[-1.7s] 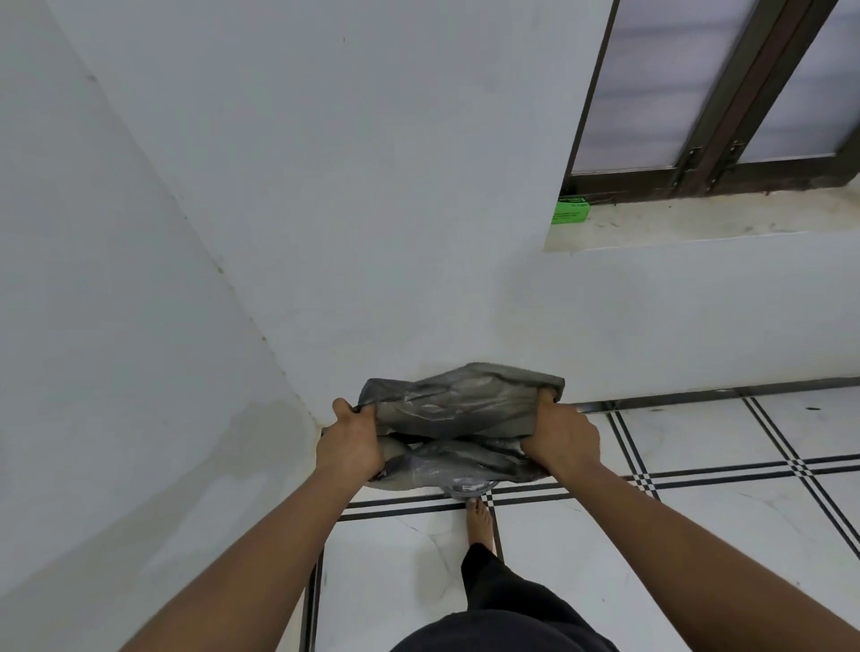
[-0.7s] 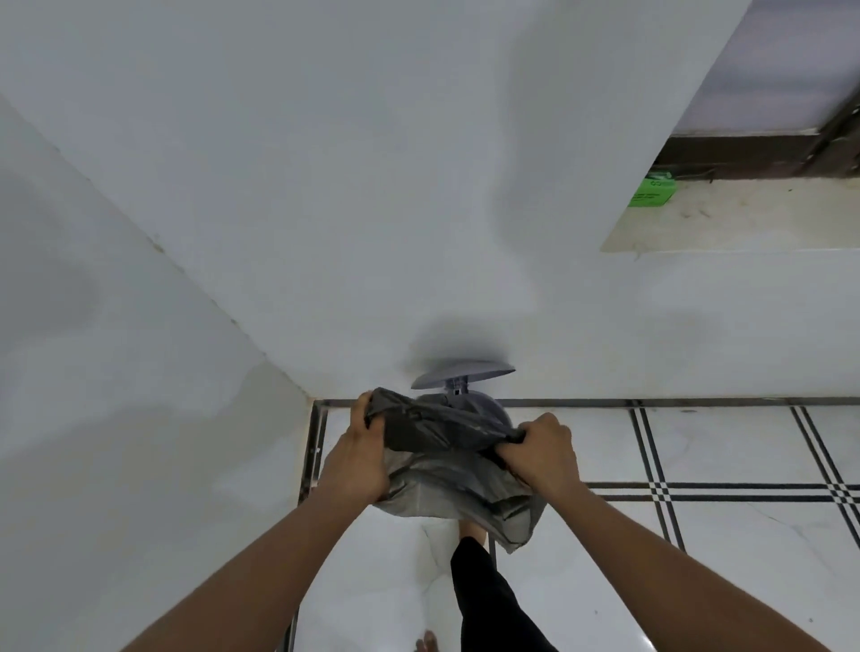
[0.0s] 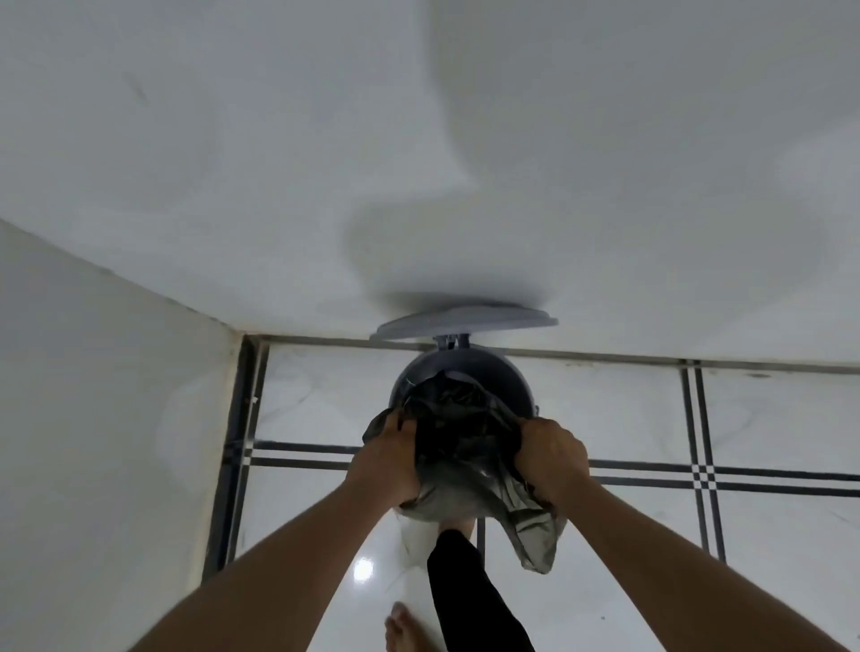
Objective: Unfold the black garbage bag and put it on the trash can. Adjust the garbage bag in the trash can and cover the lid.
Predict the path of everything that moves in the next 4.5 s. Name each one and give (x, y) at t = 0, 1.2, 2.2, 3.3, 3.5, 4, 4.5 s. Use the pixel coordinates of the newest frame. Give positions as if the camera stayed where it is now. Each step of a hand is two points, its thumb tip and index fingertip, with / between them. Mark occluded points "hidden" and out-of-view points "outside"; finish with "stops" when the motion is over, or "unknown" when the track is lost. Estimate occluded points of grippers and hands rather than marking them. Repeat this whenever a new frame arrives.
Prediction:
black garbage bag: (465, 457) (465, 422) (464, 404) (460, 419) stops
left hand: (413, 476)/(407, 414) (399, 393)/(411, 362) (400, 397)/(396, 416) (407, 475)/(395, 459) (390, 464)/(390, 464) (384, 440)/(386, 441) (393, 449)/(386, 442)
right hand: (527, 445)/(518, 435) (509, 399)/(492, 397) (539, 412)/(528, 403) (515, 473)/(517, 450) (522, 472)/(516, 464) (535, 423)/(534, 420) (537, 426)/(530, 420)

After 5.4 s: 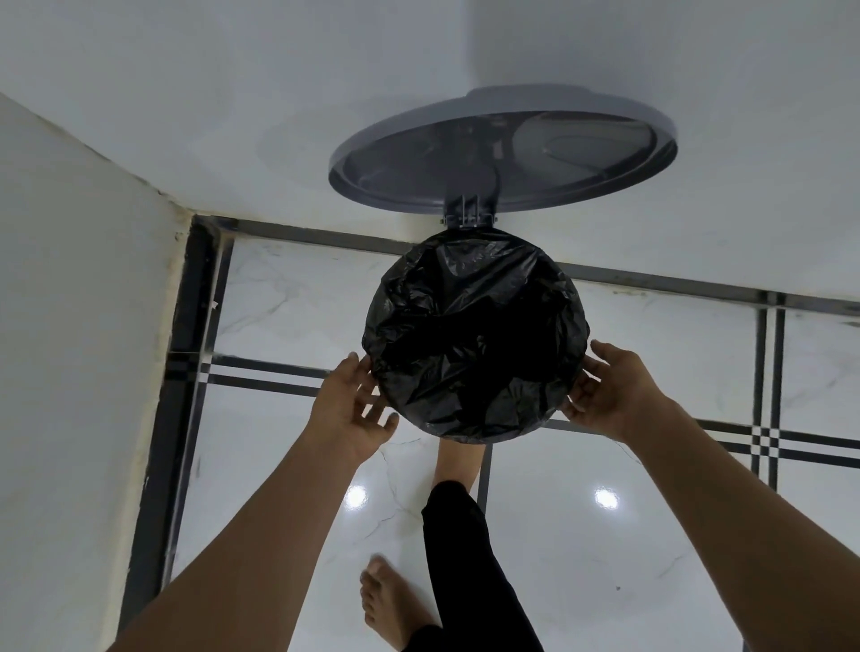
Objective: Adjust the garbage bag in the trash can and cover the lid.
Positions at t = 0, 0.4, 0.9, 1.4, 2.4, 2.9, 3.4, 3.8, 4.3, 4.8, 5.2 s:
black garbage bag: (476, 336) (476, 324) (491, 327) (494, 326) (498, 327) (480, 320) (470, 337) (482, 334) stops
left hand: (366, 353)/(382, 356) (365, 354)/(384, 355) (373, 353)/(385, 356) (377, 358)/(381, 361) (372, 358)/(381, 360) (359, 356)/(374, 362) (384, 361)/(391, 365) (386, 339)/(394, 341) (390, 361)/(395, 352) (388, 325)/(395, 336) (380, 339)/(373, 329)
right hand: (587, 346)/(566, 357) (463, 351)/(460, 346) (458, 359)/(464, 355) (467, 358)/(470, 348) (449, 352)/(456, 345) (462, 340)/(448, 333) (578, 352)/(589, 340) (576, 372)/(588, 369) (586, 378)/(577, 372) (599, 360)/(578, 370) (589, 390)/(600, 386)

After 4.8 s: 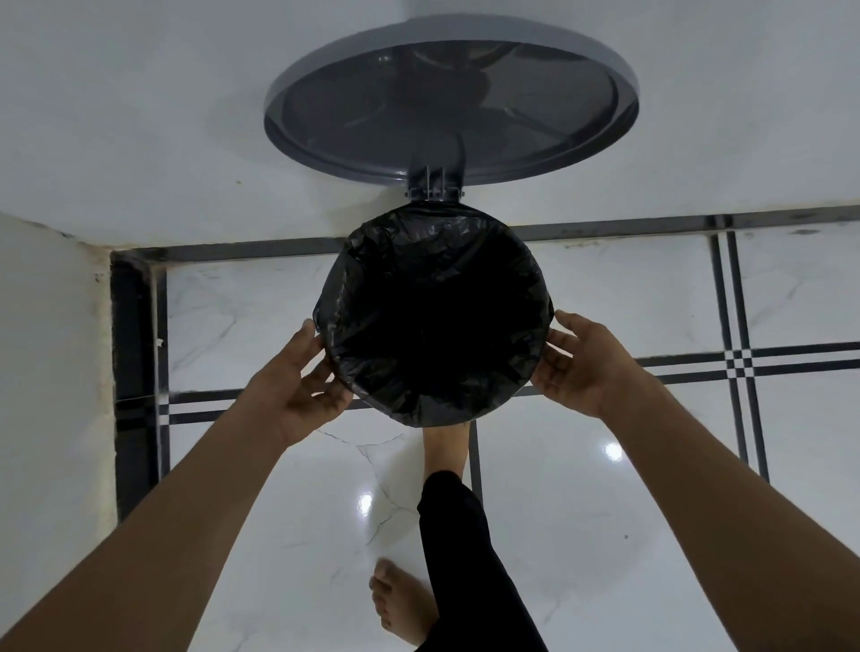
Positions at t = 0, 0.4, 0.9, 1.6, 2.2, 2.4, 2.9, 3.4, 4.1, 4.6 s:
grey trash can lid: (451, 102) (451, 102) (451, 102) (451, 102) (451, 102) (451, 102) (451, 102) (451, 102) (454, 210) (439, 307)
left hand: (323, 324)/(337, 334) (321, 341)/(313, 332) (320, 329)/(316, 322) (322, 320)/(329, 340) (322, 325)/(339, 336) (315, 334)/(341, 340) (357, 218)/(348, 219) (344, 216)/(337, 201) (435, 269)/(442, 196) (414, 441)/(409, 394)
right hand: (549, 316)/(531, 330) (545, 348)/(552, 341) (547, 337)/(543, 327) (549, 315)/(532, 330) (552, 312)/(525, 335) (547, 316)/(523, 337) (485, 234)/(492, 209) (518, 217)/(503, 220) (507, 262)/(514, 187) (487, 442)/(482, 391)

